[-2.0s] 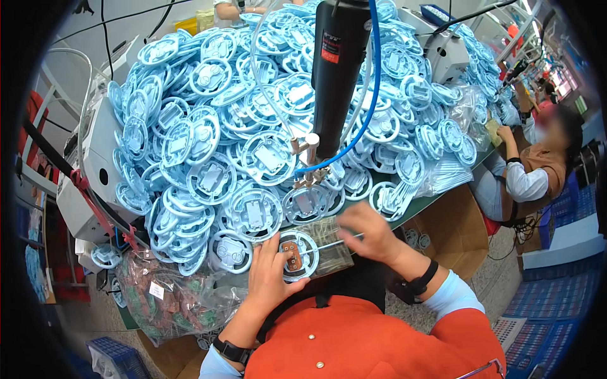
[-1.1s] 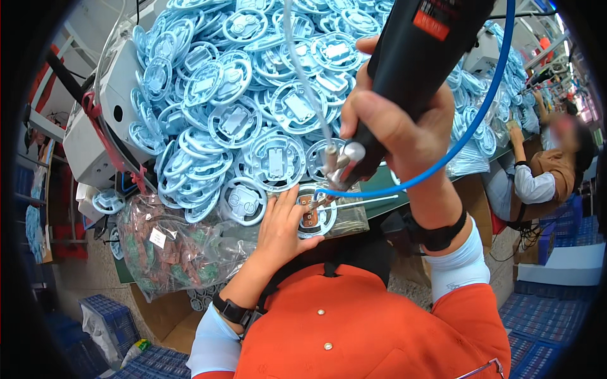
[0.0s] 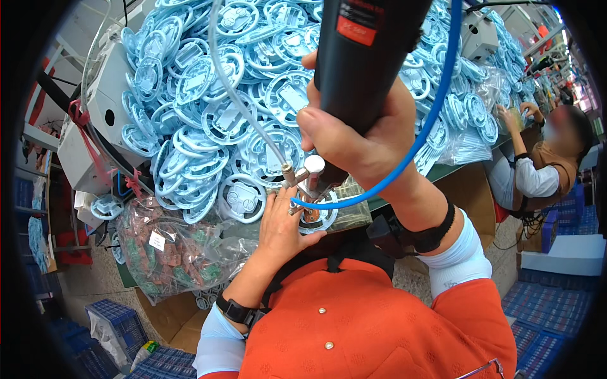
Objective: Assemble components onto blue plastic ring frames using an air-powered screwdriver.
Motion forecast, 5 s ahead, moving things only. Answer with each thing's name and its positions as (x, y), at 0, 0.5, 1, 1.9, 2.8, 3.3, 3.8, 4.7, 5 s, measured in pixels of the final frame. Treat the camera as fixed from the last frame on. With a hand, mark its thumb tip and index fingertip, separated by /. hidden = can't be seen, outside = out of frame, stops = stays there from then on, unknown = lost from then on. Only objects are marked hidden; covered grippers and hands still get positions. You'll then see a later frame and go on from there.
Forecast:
black air-powered screwdriver: (356, 81) (408, 58) (380, 58) (356, 67) (417, 88) (434, 68) (391, 85) (414, 100) (451, 51)
blue ring frame with circuit board and antenna: (316, 210) (324, 201) (325, 202) (325, 200) (322, 199) stops
left hand: (318, 235)/(309, 200) (330, 227)/(317, 194) (325, 228)/(317, 197) (325, 229)/(318, 198) (320, 224)/(314, 195) (320, 222)/(314, 194) unknown
right hand: (298, 123)/(309, 62) (364, 70)/(361, 20) (328, 81)/(331, 39) (297, 114)/(305, 66) (343, 138)/(351, 78) (375, 101)/(387, 36) (330, 127)/(346, 68) (346, 153)/(359, 95) (415, 67)/(427, 37)

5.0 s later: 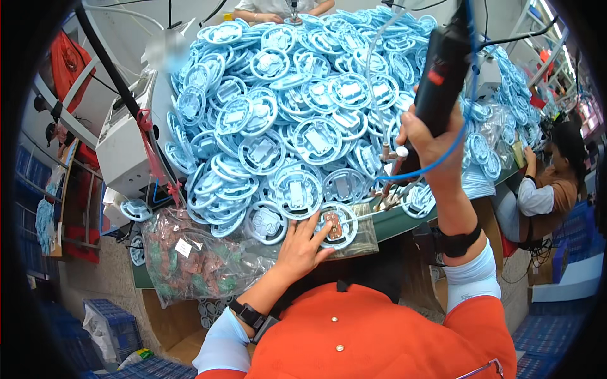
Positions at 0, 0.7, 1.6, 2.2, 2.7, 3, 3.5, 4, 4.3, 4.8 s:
black air-powered screwdriver: (434, 99) (404, 69) (404, 69) (404, 69) (404, 69) (404, 69) (404, 69) (404, 69) (404, 69) (414, 64)
blue ring frame with circuit board and antenna: (334, 226) (331, 227) (323, 231) (326, 234) (335, 237) (338, 235) stops
blue ring cover: hidden hidden (405, 121) (358, 235) (341, 236) stops
left hand: (329, 252)/(330, 223) (323, 253)/(320, 226) (309, 243)/(297, 225) (316, 243)/(310, 223) (321, 239)/(320, 223) (319, 237)/(320, 225) (319, 239)/(320, 227) (318, 238)/(319, 227) (324, 232)/(324, 223) (321, 245)/(323, 238)
right hand: (405, 116)/(415, 90) (405, 187)/(413, 182) (414, 125)/(421, 133) (348, 216)/(342, 212) (346, 265)/(339, 212) (348, 260)/(335, 209) (348, 262)/(334, 211) (345, 262)/(330, 214) (339, 264)/(331, 214) (389, 90)/(396, 72)

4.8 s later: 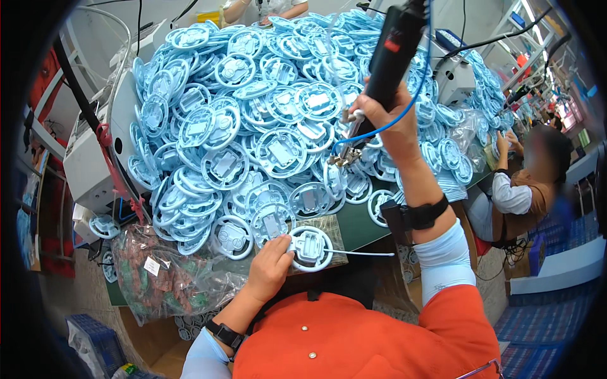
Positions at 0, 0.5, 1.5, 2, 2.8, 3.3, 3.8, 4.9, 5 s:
black air-powered screwdriver: (387, 76) (409, 96) (357, 130) (333, 146) (363, 152) (366, 143) (382, 144) stops
left hand: (290, 260)/(291, 253) (282, 246)/(281, 235) (306, 276)/(304, 240) (311, 268)/(287, 227) (307, 267)/(290, 229) (313, 265)/(312, 229) (313, 245)/(308, 226) (308, 264)/(305, 228) (309, 266)/(305, 228)
right hand: (358, 102)/(367, 82) (364, 110)/(366, 79) (312, 163)/(325, 127) (288, 175)/(301, 122) (316, 156)/(332, 107) (317, 162)/(342, 136) (332, 141)/(347, 113) (330, 162)/(348, 136) (329, 162)/(347, 136)

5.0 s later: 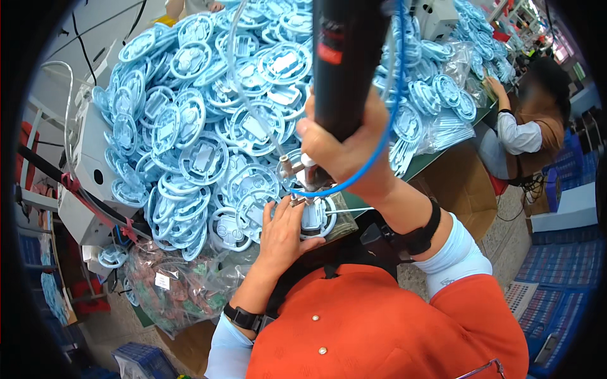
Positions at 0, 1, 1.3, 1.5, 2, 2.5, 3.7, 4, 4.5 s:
black air-powered screwdriver: (341, 81) (313, 136) (255, 159) (373, 85) (318, 104) (357, 78) (326, 105) (359, 59) (309, 19)
blue ring frame with circuit board and antenna: (314, 215) (306, 218) (308, 215) (310, 214) (308, 211) (306, 210) (302, 209) (299, 215) (296, 217)
blue ring cover: (314, 215) (306, 218) (308, 215) (310, 214) (308, 211) (306, 210) (302, 209) (299, 215) (296, 217)
left hand: (317, 240)/(303, 201) (324, 232)/(306, 199) (319, 232)/(304, 200) (316, 234)/(300, 199) (321, 230)/(315, 202) (313, 234)/(308, 201) (312, 234)/(321, 213) (304, 243)/(313, 217) (264, 222)/(254, 200)
right hand: (293, 125)/(307, 89) (273, 189)/(270, 135) (252, 218)/(251, 164) (298, 157)/(308, 95) (274, 157)/(293, 109) (305, 142)/(306, 83) (293, 152)/(295, 105) (321, 96)/(331, 57) (356, 172)/(359, 156)

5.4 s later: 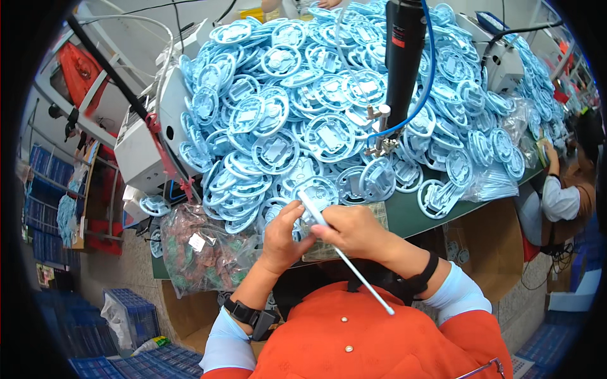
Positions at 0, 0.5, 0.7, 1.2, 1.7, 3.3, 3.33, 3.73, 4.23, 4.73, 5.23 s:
blue ring frame with circuit board and antenna: (314, 211) (305, 211) (312, 214) (269, 286) hidden hidden hidden hidden hidden hidden hidden
blue ring cover: (314, 211) (305, 211) (314, 214) (271, 286) hidden hidden hidden hidden hidden hidden hidden
blue ring cover with two round buttons: hidden hidden hidden hidden hidden hidden hidden (222, 107) (269, 168) stops
blue ring cover with two round buttons: hidden hidden hidden hidden hidden (318, 207) (318, 207) (318, 207) (318, 207) (331, 197) (327, 205)
left hand: (315, 233)/(303, 207) (301, 219)/(303, 210) (310, 225)/(305, 213) (282, 300)/(255, 277) (288, 281)/(286, 269) (283, 276)/(285, 266) (286, 278)/(289, 268) (264, 265)/(263, 257) (259, 253)/(244, 241) (276, 235)/(270, 223) (274, 243)/(257, 215)
right hand: (317, 230)/(329, 224) (328, 245)/(331, 225) (323, 245)/(332, 231) (319, 275)/(324, 264) (345, 233)/(345, 221) (262, 151)/(262, 144) (256, 143)/(255, 137) (241, 119)/(235, 109) (253, 114)/(255, 99) (306, 216)/(300, 205) (302, 209)/(294, 199)

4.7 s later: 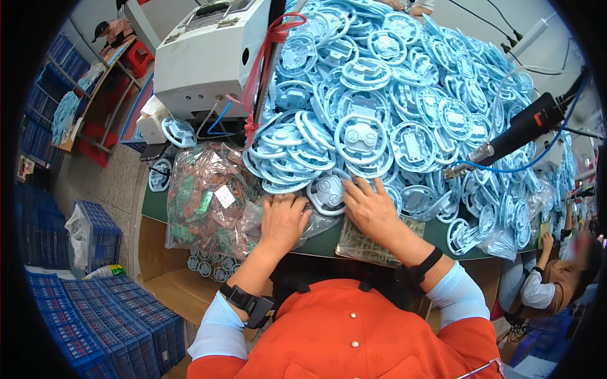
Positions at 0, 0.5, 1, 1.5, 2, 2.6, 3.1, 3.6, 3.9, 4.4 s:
blue ring cover with two round buttons: (384, 199) (377, 206) (377, 214) (373, 213) (372, 211) (387, 178) (400, 184) stops
blue ring frame with battery compartment: (434, 207) (434, 207) (434, 207) (434, 207) (434, 207) (447, 219) (393, 240) (390, 238) (382, 236) (381, 235)
small brown circuit board: hidden hidden hidden hidden (318, 213) (337, 222) (350, 228) (351, 224) (347, 222) (346, 223)
left hand: (307, 215)/(307, 199) (301, 221)/(298, 187) (305, 211)/(306, 201) (302, 220)/(308, 210) (325, 219)/(324, 201) (381, 204)/(387, 194) (356, 234)/(358, 218) (348, 231)/(352, 224) (346, 228)/(348, 222) (344, 229)/(347, 221)
right hand: (350, 208)/(347, 194) (352, 199)/(349, 187) (319, 221)/(316, 212) (385, 237)/(381, 220) (438, 226)/(440, 206) (456, 239)/(462, 231) (407, 259)/(409, 252) (402, 266)/(401, 252) (398, 262)/(399, 247) (395, 263)/(390, 252)

